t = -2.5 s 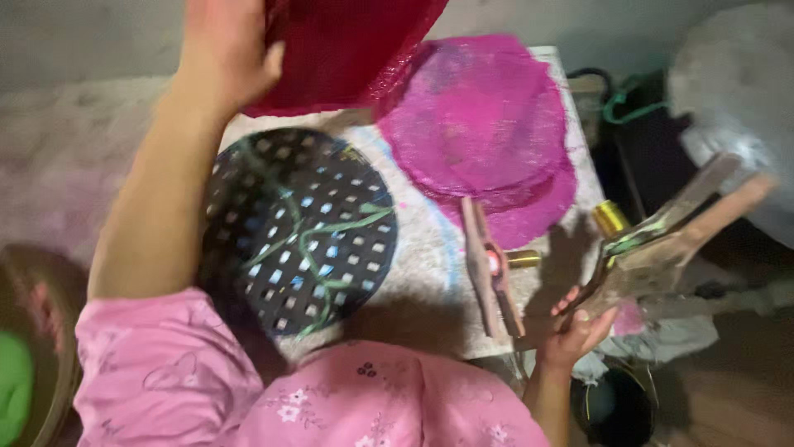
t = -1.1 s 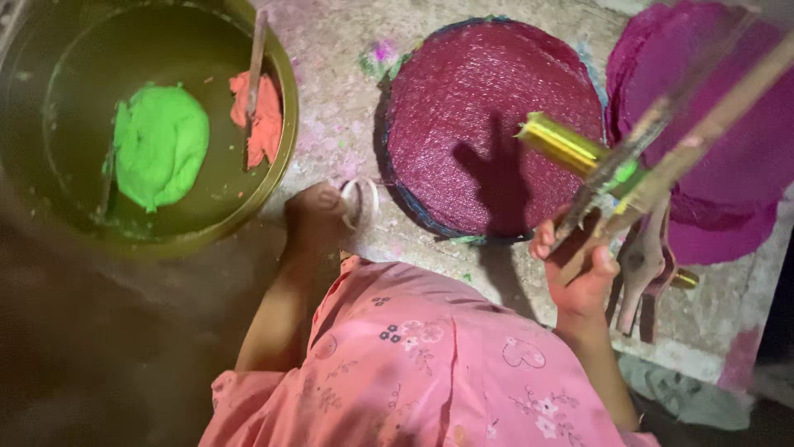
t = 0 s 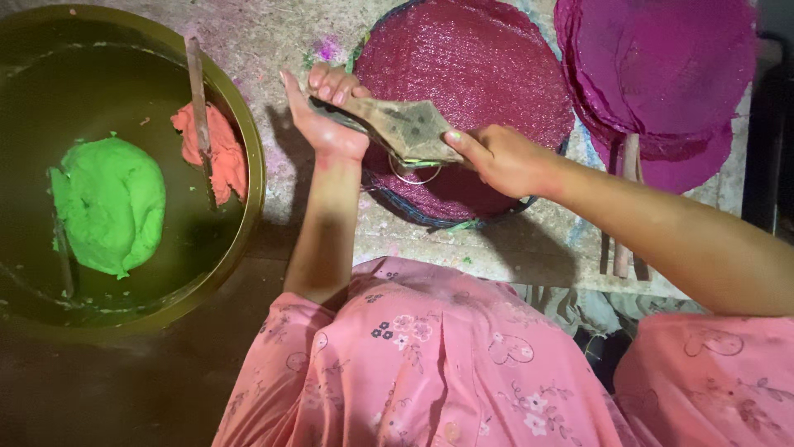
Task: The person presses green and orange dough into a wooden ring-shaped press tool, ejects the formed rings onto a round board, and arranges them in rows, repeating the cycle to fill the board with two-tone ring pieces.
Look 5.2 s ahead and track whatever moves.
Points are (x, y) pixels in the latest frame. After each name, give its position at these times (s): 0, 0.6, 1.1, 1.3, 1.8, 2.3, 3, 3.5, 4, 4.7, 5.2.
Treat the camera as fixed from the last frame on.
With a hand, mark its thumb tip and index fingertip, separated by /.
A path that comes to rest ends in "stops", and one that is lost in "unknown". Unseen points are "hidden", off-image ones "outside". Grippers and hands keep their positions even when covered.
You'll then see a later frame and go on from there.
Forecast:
wooden dough press with brass barrel: (407, 132) (413, 116) (485, 121) (551, 133) (584, 171) (601, 168) (467, 207) (382, 321) (138, 250) (62, 209) (66, 216)
white ring mould: (414, 161) (414, 161) (414, 161) (414, 161) (414, 161) (408, 159) (401, 93) stops
flat wooden spatula: (63, 248) (63, 248) (63, 248) (63, 248) (63, 248) (63, 248) (63, 248) hidden hidden (206, 178) (207, 202)
left hand: (283, 74)/(317, 90) (286, 53)/(321, 73) (361, 97)/(378, 77) (383, 167)/(374, 129) (379, 192)/(393, 172) (408, 191)/(395, 128) (445, 257)/(469, 180) (349, 301)/(373, 270) (125, 299)/(156, 255) (118, 222)/(87, 212) (118, 221)/(66, 209)
right hand: (452, 134)/(483, 176) (452, 124)/(469, 143) (544, 129)/(541, 166) (610, 170)/(551, 181) (614, 216)/(558, 217) (622, 212)/(565, 208) (512, 245)/(529, 213) (425, 302)/(427, 261) (216, 105)/(171, 104) (215, 153)/(185, 137) (210, 178)/(210, 175)

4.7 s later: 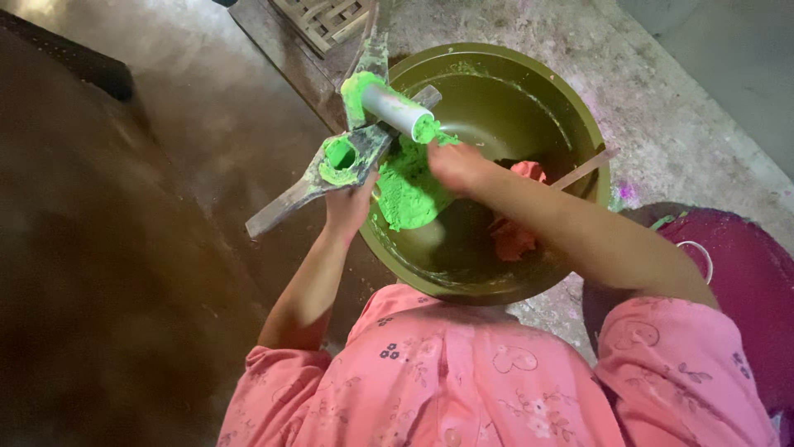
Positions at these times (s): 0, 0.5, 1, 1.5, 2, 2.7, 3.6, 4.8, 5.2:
wooden dough press with brass barrel: (356, 139) (361, 148) (361, 137) (443, 175) (416, 136) (412, 122) (415, 164) (380, 115) (378, 107)
flat wooden spatula: (440, 186) (452, 210) (468, 244) (486, 188) (464, 121) (460, 203) (485, 175) (439, 206) (439, 176)
left hand: (374, 172)/(366, 152) (380, 174)/(368, 144) (388, 152)/(367, 118) (452, 193)/(453, 141) (432, 155)/(412, 107) (422, 139)/(405, 104) (433, 184)/(428, 135) (395, 132)/(383, 100) (391, 115)/(340, 56)
right hand: (447, 171)/(436, 145) (440, 187)/(440, 184) (492, 247)/(483, 241) (512, 214)/(511, 194) (510, 192)/(500, 133) (486, 209)/(471, 176) (557, 183)/(542, 167) (475, 216)/(451, 171) (455, 190)/(440, 156)

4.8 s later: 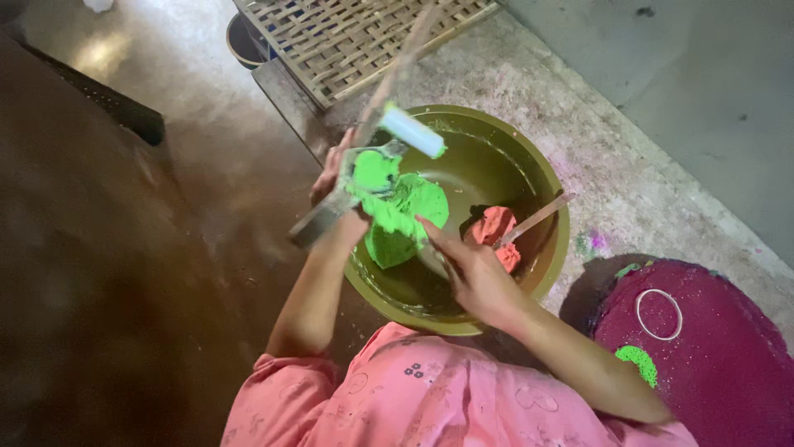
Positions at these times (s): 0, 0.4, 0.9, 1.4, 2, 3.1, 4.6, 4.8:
wooden dough press with brass barrel: (370, 161) (370, 155) (423, 199) (488, 346) (624, 376) outside (646, 354) (663, 370)
white ring mould: (659, 314) (659, 314) (659, 314) (659, 314) (659, 314) (600, 339) hidden (599, 356)
flat wooden spatula: (416, 242) (418, 216) (396, 217) (374, 219) stops
left hand: (383, 176)/(373, 148) (382, 162)/(338, 111) (404, 235)/(428, 212) (467, 353)/(474, 312) (554, 365)/(602, 323) (569, 357)/(574, 354) (588, 239)/(610, 242) (603, 254)/(625, 260)
right hand: (453, 255)/(430, 212) (435, 231)/(423, 199) (481, 188)/(482, 132) (552, 404)/(545, 401) outside/(610, 409) outside (684, 400)/outside (703, 417)/outside

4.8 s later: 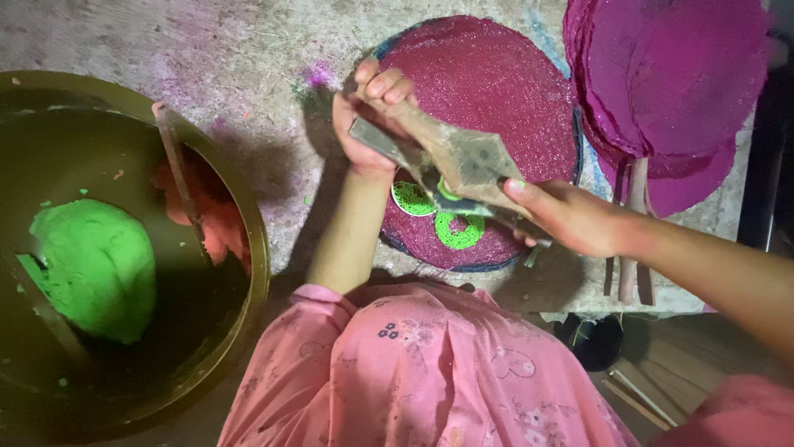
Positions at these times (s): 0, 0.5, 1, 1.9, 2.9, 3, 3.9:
wooden dough press with brass barrel: (462, 168) (429, 167) (575, 176) (602, 180) (430, 124) (416, 125) (418, 134)
white ring mould: (417, 190) (417, 190) (418, 185) (410, 159) stops
left hand: (333, 99)/(359, 84) (305, 76)/(331, 78) (417, 203)/(413, 117) (372, 145)/(372, 109) (281, 37)/(315, 50) (268, 45)/(302, 57) (291, 59)/(325, 69)
right hand: (510, 182)/(505, 227) (483, 190)/(487, 230) (669, 220)/(564, 213) (671, 241)/(558, 213) (483, 131)/(483, 181) (465, 135)/(473, 183) (467, 143)/(480, 181)

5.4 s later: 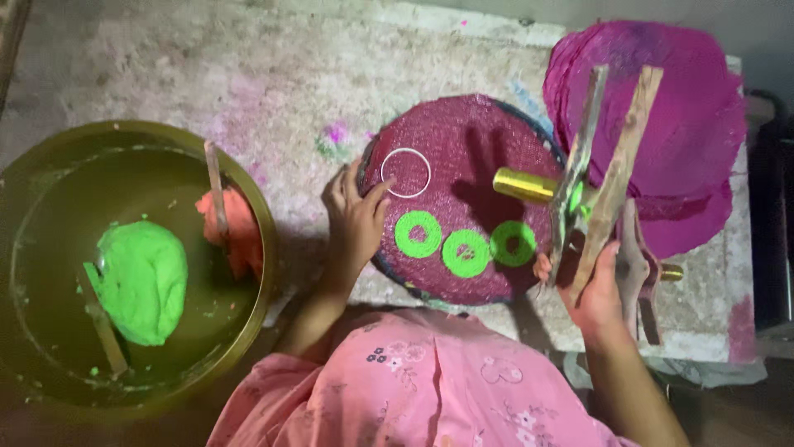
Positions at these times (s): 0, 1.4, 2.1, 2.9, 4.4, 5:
wooden dough press with brass barrel: (583, 199) (427, 162) (471, 165) (598, 197) (111, 291) (88, 270)
white ring mould: (406, 173) (406, 173) (406, 173) (444, 146) (419, 159) (419, 159)
flat wooden spatula: (103, 320) (103, 320) (103, 320) (103, 320) hidden (209, 260)
left hand: (383, 199)/(385, 179) (315, 116)/(343, 130) (379, 151)/(385, 117) (450, 180)/(468, 92) (145, 316)/(161, 303) (141, 282)/(125, 273)
right hand: (621, 242)/(553, 240) (463, 167)/(484, 189) (528, 179)/(519, 203) (594, 257)/(565, 257) (171, 234)/(90, 222) (226, 227)/(205, 214)

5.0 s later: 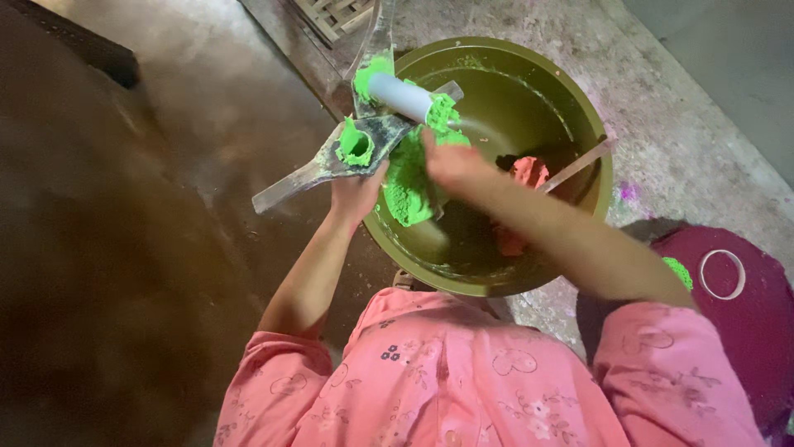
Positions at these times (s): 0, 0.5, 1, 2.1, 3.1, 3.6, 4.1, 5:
wooden dough press with brass barrel: (366, 124) (371, 128) (372, 123) (395, 152) (394, 139) (403, 145) (387, 110) (466, 171)
flat wooden spatula: (433, 186) (465, 183) hidden (508, 181) (512, 169) (510, 174) (471, 188) hidden
left hand: (384, 161)/(380, 146) (387, 163)/(375, 141) (390, 154)/(373, 126) (417, 175)/(413, 128) (417, 152)/(412, 103) (416, 161)/(414, 117) (410, 128)/(395, 77) (438, 205)/(457, 170)
right hand: (440, 170)/(433, 149) (454, 167)/(454, 164) (448, 211)/(447, 211) (558, 206)/(534, 179) (557, 203)/(544, 180) (521, 213)/(514, 171) (478, 196)/(466, 163) (547, 141)/(549, 76)

